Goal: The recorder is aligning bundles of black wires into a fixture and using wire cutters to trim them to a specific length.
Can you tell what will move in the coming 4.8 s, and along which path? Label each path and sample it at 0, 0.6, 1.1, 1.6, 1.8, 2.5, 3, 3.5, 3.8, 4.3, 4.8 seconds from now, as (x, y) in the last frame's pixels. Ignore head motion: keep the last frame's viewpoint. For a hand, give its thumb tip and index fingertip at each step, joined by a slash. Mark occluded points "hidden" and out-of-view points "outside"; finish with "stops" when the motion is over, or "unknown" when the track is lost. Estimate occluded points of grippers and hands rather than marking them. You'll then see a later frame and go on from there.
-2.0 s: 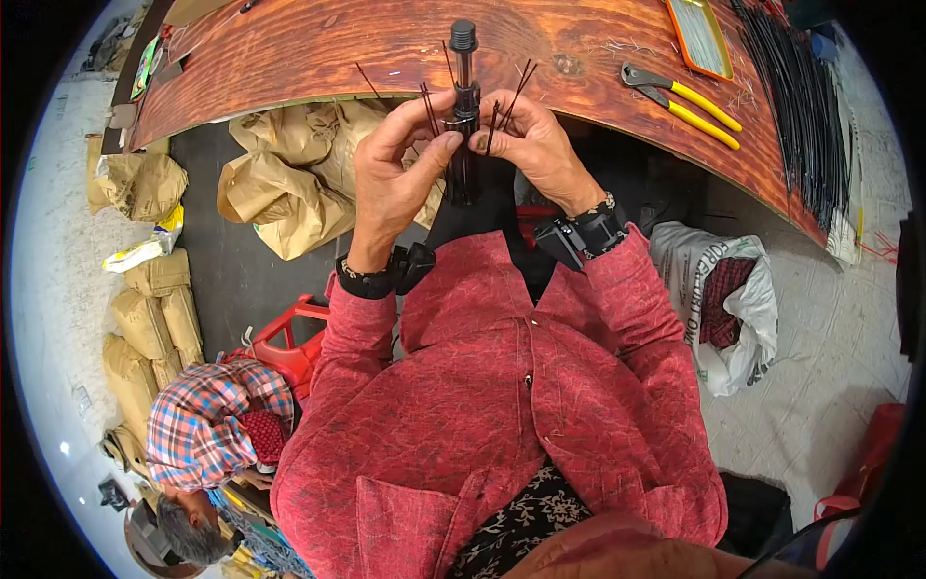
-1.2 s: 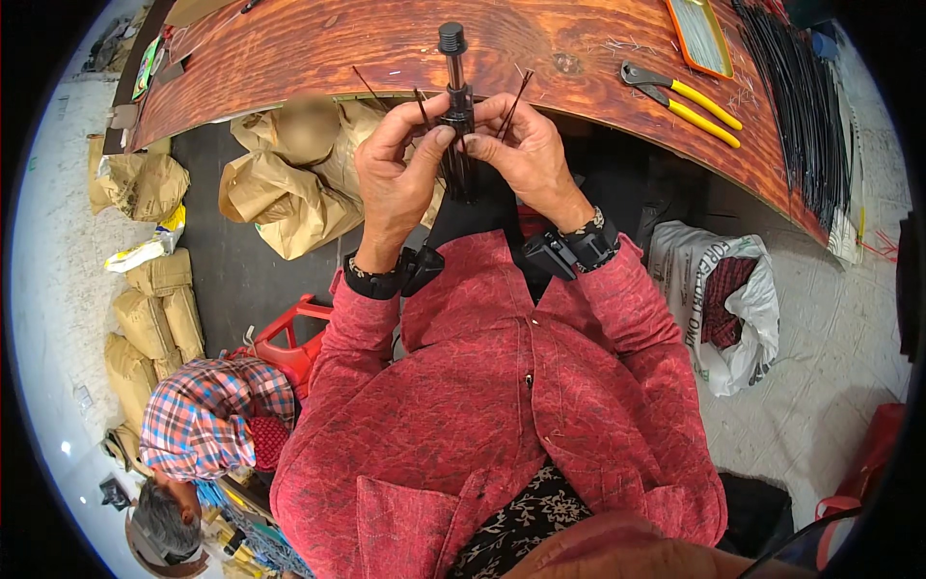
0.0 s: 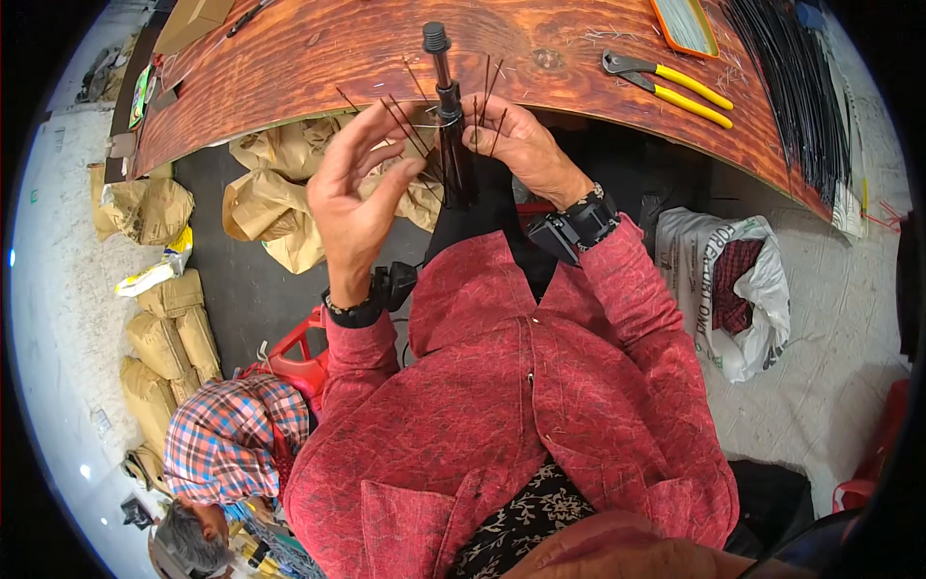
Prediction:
black umbrella shaft with ribs: (450, 119) (431, 132) (419, 134) (416, 146) (408, 151) (401, 143) (406, 137) (413, 138) (417, 135) stops
left hand: (411, 152)/(386, 104) (413, 144)/(429, 98) (392, 149)/(419, 104) (402, 149)/(427, 125) (391, 159)/(423, 128) (389, 156)/(413, 132) (396, 146)/(407, 116) (405, 147)/(414, 117) (407, 142)/(415, 112) (408, 141)/(411, 106) (410, 139)/(410, 104)
right hand: (464, 130)/(447, 113) (453, 146)/(415, 129) (443, 145)/(405, 135) (444, 160)/(407, 148) (448, 156)/(412, 146) (478, 133)/(446, 140) (446, 151)/(439, 145) (445, 152)/(439, 144) (445, 154)/(445, 146) (442, 154)/(456, 142) (442, 154)/(460, 142)

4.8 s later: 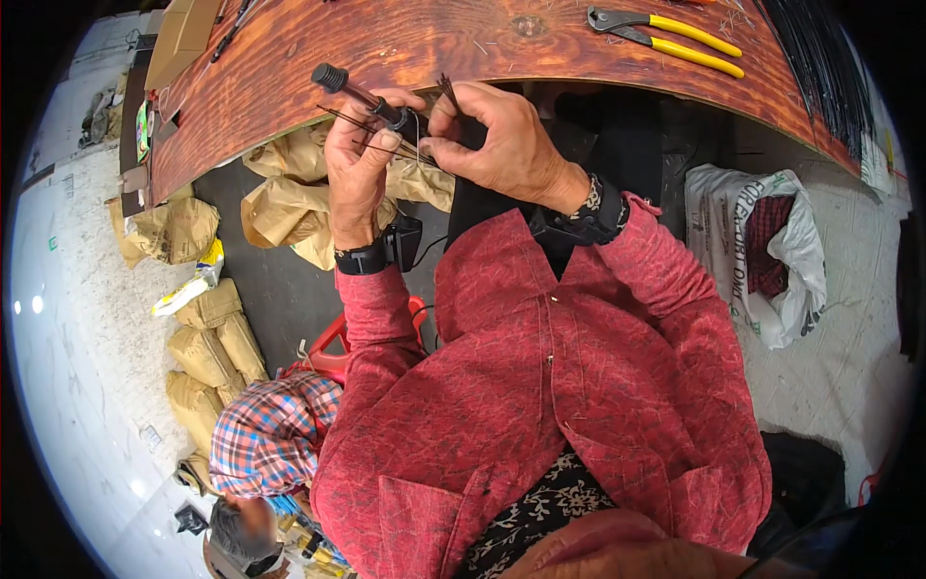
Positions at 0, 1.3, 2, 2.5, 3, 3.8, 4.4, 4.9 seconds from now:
left hand: (395, 135)/(393, 98) (394, 138)/(397, 102) (394, 143)/(399, 109) (402, 152)/(397, 118) (405, 144)/(396, 117) (413, 150)/(401, 105) (416, 154)/(416, 112) (414, 146)/(409, 107)

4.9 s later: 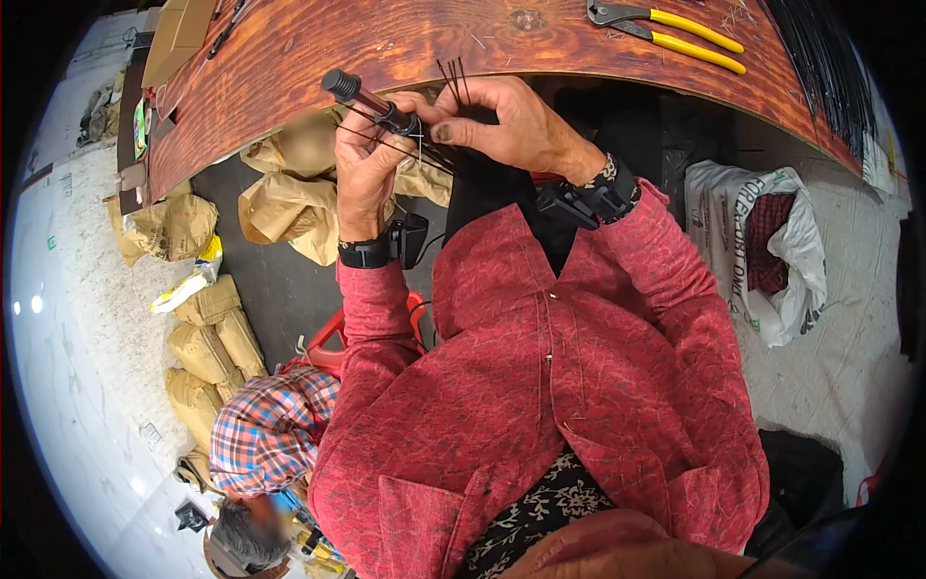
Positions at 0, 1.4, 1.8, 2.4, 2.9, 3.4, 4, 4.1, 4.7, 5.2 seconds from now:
black umbrella shaft with ribs: (407, 124) (413, 117) (409, 113) (410, 113) (419, 106) (430, 94) (425, 99) (424, 95) (426, 98) (435, 91)
left hand: (410, 141)/(405, 102) (422, 126)/(400, 94) (421, 121)/(395, 97) (421, 121)/(397, 101) (409, 125)/(394, 93) (416, 470)/(435, 461) (436, 484)/(449, 476) (434, 485)/(447, 477) (374, 451)/(394, 454) (288, 227)/(285, 218)
right hand: (436, 140)/(437, 121) (440, 133)/(447, 124) (442, 130)/(447, 119) (443, 126)/(449, 110) (428, 134)/(418, 124) (434, 118)/(427, 125) (431, 121)/(421, 124) (432, 119)/(422, 123) (430, 121)/(418, 121) (436, 112)/(423, 113)

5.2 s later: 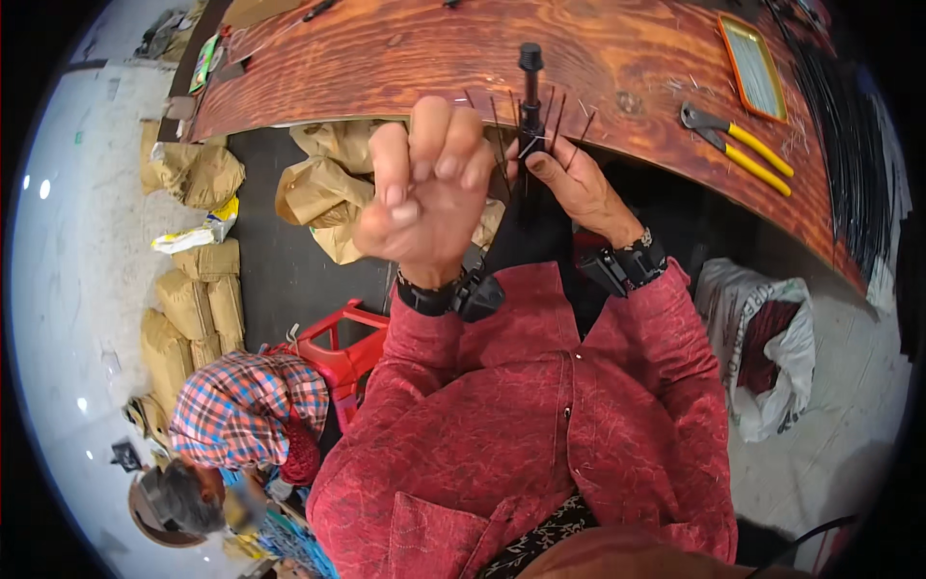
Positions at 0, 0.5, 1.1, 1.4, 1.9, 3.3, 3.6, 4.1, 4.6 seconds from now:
black umbrella shaft with ribs: (530, 136) (534, 131) (528, 134) (524, 137) (536, 160) (513, 144) (516, 142) (528, 144) (536, 146)
left hand: (395, 222)/(387, 211) (396, 178)/(384, 162) (515, 158)/(508, 121) (529, 156)/(525, 122) (553, 176)/(574, 140) (526, 158)/(539, 141) (531, 157)/(543, 135) (549, 154)/(554, 125) (555, 155)/(561, 139)
right hand: (527, 157)/(509, 153) (530, 151)/(513, 151) (528, 149)/(512, 145) (527, 157)/(506, 145) (538, 178)/(515, 164) (723, 180)/(672, 213) (639, 173)/(599, 183) (554, 180)/(561, 142) (609, 168)/(608, 143)

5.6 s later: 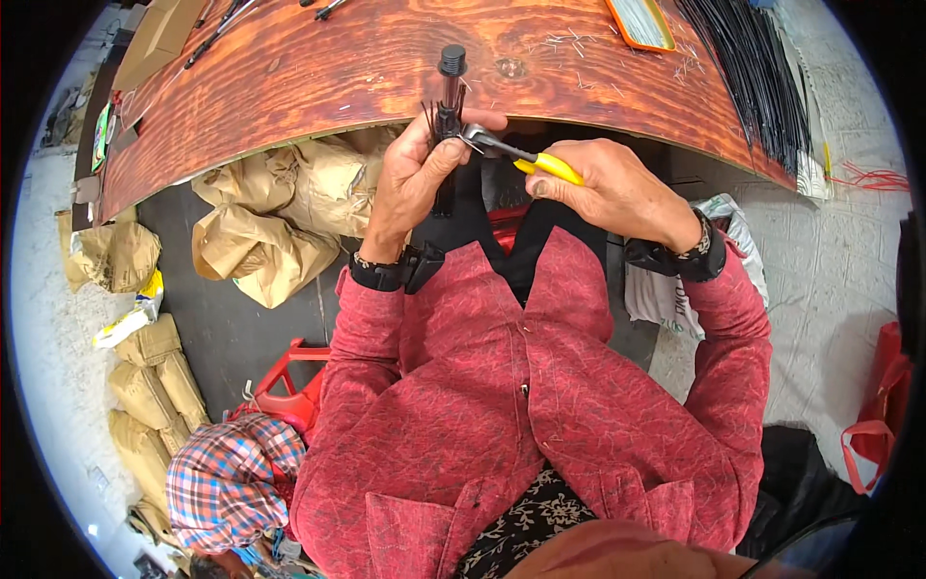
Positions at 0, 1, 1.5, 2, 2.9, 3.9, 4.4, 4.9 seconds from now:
black umbrella shaft with ribs: (447, 130) (411, 135) (418, 133) (441, 140) (438, 133) (435, 132) (430, 141) (416, 153)
yellow-handled wire cutters: (524, 158) (493, 171) (504, 161) (520, 183) (506, 169) (511, 179) (490, 187) (445, 197)
left hand: (460, 137)/(477, 118) (417, 146)/(438, 120) (429, 145)/(440, 113) (448, 153)/(462, 119) (445, 147)/(457, 116) (441, 146)/(456, 116) (420, 153)/(445, 125) (380, 172)/(396, 129)
right hand: (536, 192)/(551, 180) (503, 197)/(522, 201) (512, 199)/(531, 168) (527, 217)/(533, 204) (518, 206)/(503, 177) (511, 188)/(498, 205) (494, 199)/(476, 211) (471, 222)/(472, 245)

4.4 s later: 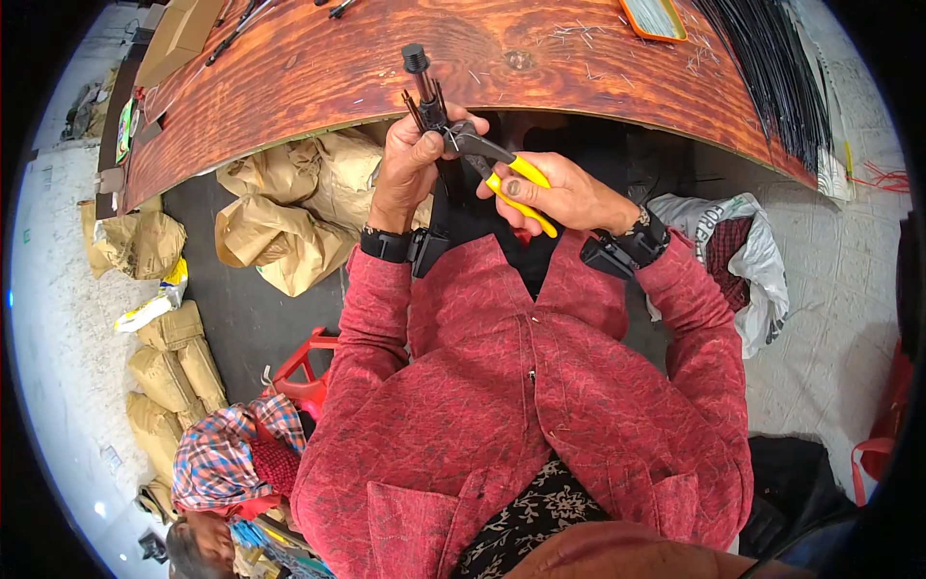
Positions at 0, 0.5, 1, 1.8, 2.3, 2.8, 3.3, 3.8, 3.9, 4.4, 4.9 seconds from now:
black umbrella shaft with ribs: (435, 124) (402, 137) (494, 145) (469, 113) (263, 54) (236, 77) (242, 97) (203, 106) (233, 84) (214, 108) (214, 108)
yellow-handled wire cutters: (505, 174) (467, 183) (534, 175) (584, 111) (644, 50) (642, 64) (642, 63) (619, 49) (639, 59) (640, 70) (640, 70)
left hand: (432, 138)/(458, 112) (394, 157)/(410, 117) (488, 151)/(496, 116) (464, 161)/(469, 144) (278, 69)/(281, 76) (243, 99)/(225, 95) (249, 111)/(230, 111) (224, 105)/(206, 109) (236, 101)/(207, 99) (366, 40)/(352, 9) (382, 43)/(381, 24)
right hand: (504, 183)/(489, 196) (481, 205)/(484, 229) (552, 208)/(556, 225) (592, 146)/(597, 145) (651, 76)/(662, 49) (658, 85)/(665, 55) (658, 82)/(664, 50) (649, 76)/(657, 47) (673, 81)/(682, 53) (723, 50)/(743, 35) (727, 41)/(748, 35)

